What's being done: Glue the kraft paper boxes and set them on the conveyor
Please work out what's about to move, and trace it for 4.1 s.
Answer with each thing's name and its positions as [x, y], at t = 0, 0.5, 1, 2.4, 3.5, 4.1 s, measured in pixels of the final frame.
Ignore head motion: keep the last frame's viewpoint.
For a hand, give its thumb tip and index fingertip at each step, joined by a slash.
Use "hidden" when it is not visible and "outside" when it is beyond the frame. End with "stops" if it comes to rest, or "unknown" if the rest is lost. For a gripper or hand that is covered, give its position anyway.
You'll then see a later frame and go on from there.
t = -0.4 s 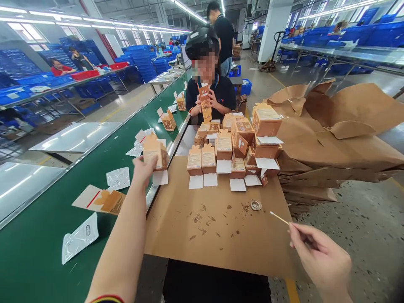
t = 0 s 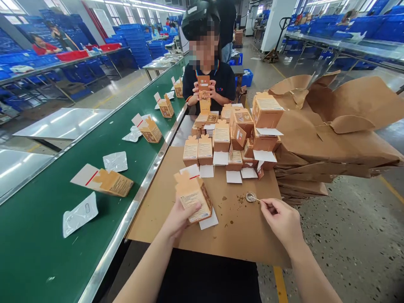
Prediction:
cotton swab: [258, 199] [219, 221] [239, 226] hidden [255, 198] [220, 225]
kraft paper box: [193, 197] [201, 192] [206, 208] [130, 134] stops
kraft paper box: hidden hidden [176, 133] [176, 133] [196, 196] [195, 197]
left hand: [199, 203]/[195, 192] [209, 199]/[196, 187] [216, 218]/[200, 200] [124, 191]/[119, 188] [201, 204]/[193, 192] [202, 208]/[194, 193]
right hand: [263, 201]/[260, 207] [222, 222]/[218, 230] [247, 230]/[244, 237] unknown

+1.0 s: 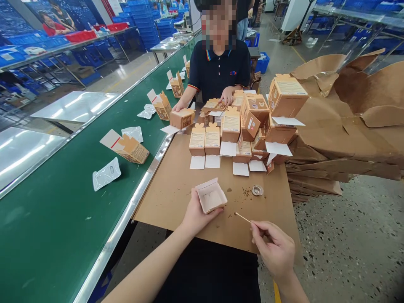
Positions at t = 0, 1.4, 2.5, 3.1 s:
cotton swab: [244, 218] hidden [263, 192] [224, 214]
kraft paper box: [211, 197] [132, 111] stops
kraft paper box: [182, 119] [182, 119] [201, 184] [201, 186]
left hand: [220, 207]/[205, 189] [131, 175]/[126, 171] [206, 193]/[198, 180] [207, 197]/[199, 181]

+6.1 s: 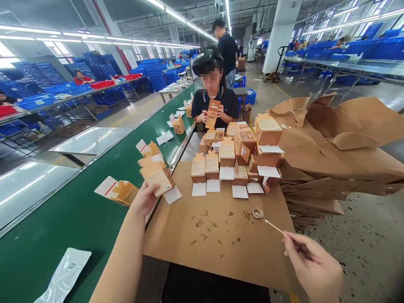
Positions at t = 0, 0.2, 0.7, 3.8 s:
cotton swab: [275, 226] [265, 216] [261, 217] [271, 227]
kraft paper box: [157, 175] [175, 204] [206, 209] [128, 197]
kraft paper box: hidden [195, 124] [195, 124] [160, 206]
left hand: [163, 184]/[158, 174] [177, 214]/[176, 202] [209, 219]/[203, 206] [159, 205]/[154, 203]
right hand: [285, 234]/[282, 239] [277, 221]/[272, 226] [269, 224]/[265, 228] [281, 233]/[279, 236]

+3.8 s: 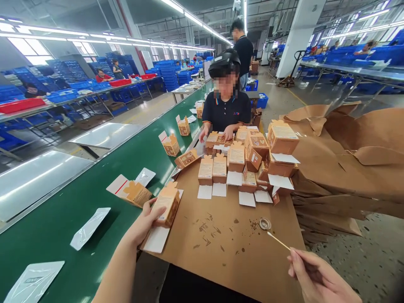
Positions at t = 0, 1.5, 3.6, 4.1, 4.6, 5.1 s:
cotton swab: [279, 241] [245, 251] [279, 243] [272, 226] [270, 227] [216, 246]
kraft paper box: [166, 206] [215, 227] [137, 193] stops
kraft paper box: [187, 158] [187, 158] [187, 158] [183, 211] [202, 210] [197, 214]
left hand: [164, 205]/[159, 201] [218, 243]/[211, 220] [160, 271]/[180, 240] [180, 207]/[178, 210] [206, 221]/[195, 205] [203, 225]/[196, 210]
right hand: [290, 249]/[288, 252] [256, 257]/[252, 265] [290, 253]/[287, 256] [281, 229]/[276, 235] [278, 230]/[275, 236] [225, 250]/[220, 258]

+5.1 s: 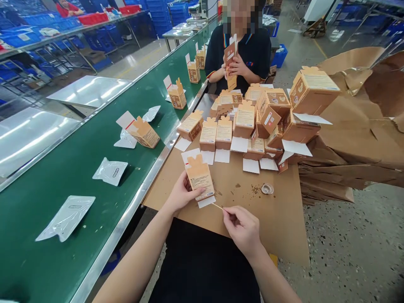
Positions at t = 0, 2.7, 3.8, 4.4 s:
cotton swab: [218, 206] [287, 213] [223, 208] [245, 215]
kraft paper box: [200, 178] [155, 128] stops
kraft paper box: hidden [168, 117] [209, 178] [211, 196]
left hand: [206, 188]/[198, 174] [172, 127]/[159, 119] [216, 194]/[207, 177] [217, 207]/[207, 188]
right hand: [228, 211]/[222, 217] [299, 222]/[292, 224] [225, 208]/[220, 216] [255, 220]/[251, 226]

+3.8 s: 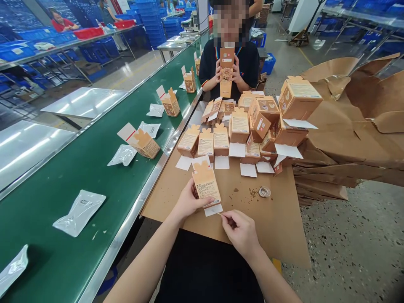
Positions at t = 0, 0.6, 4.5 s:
cotton swab: [222, 214] [244, 219] [283, 205]
kraft paper box: [206, 184] [211, 202] [151, 118]
left hand: [215, 200]/[205, 183] [215, 213]/[205, 194] [160, 141]/[149, 136]
right hand: [224, 214]/[219, 222] [254, 224]/[250, 230] [297, 212]/[289, 216]

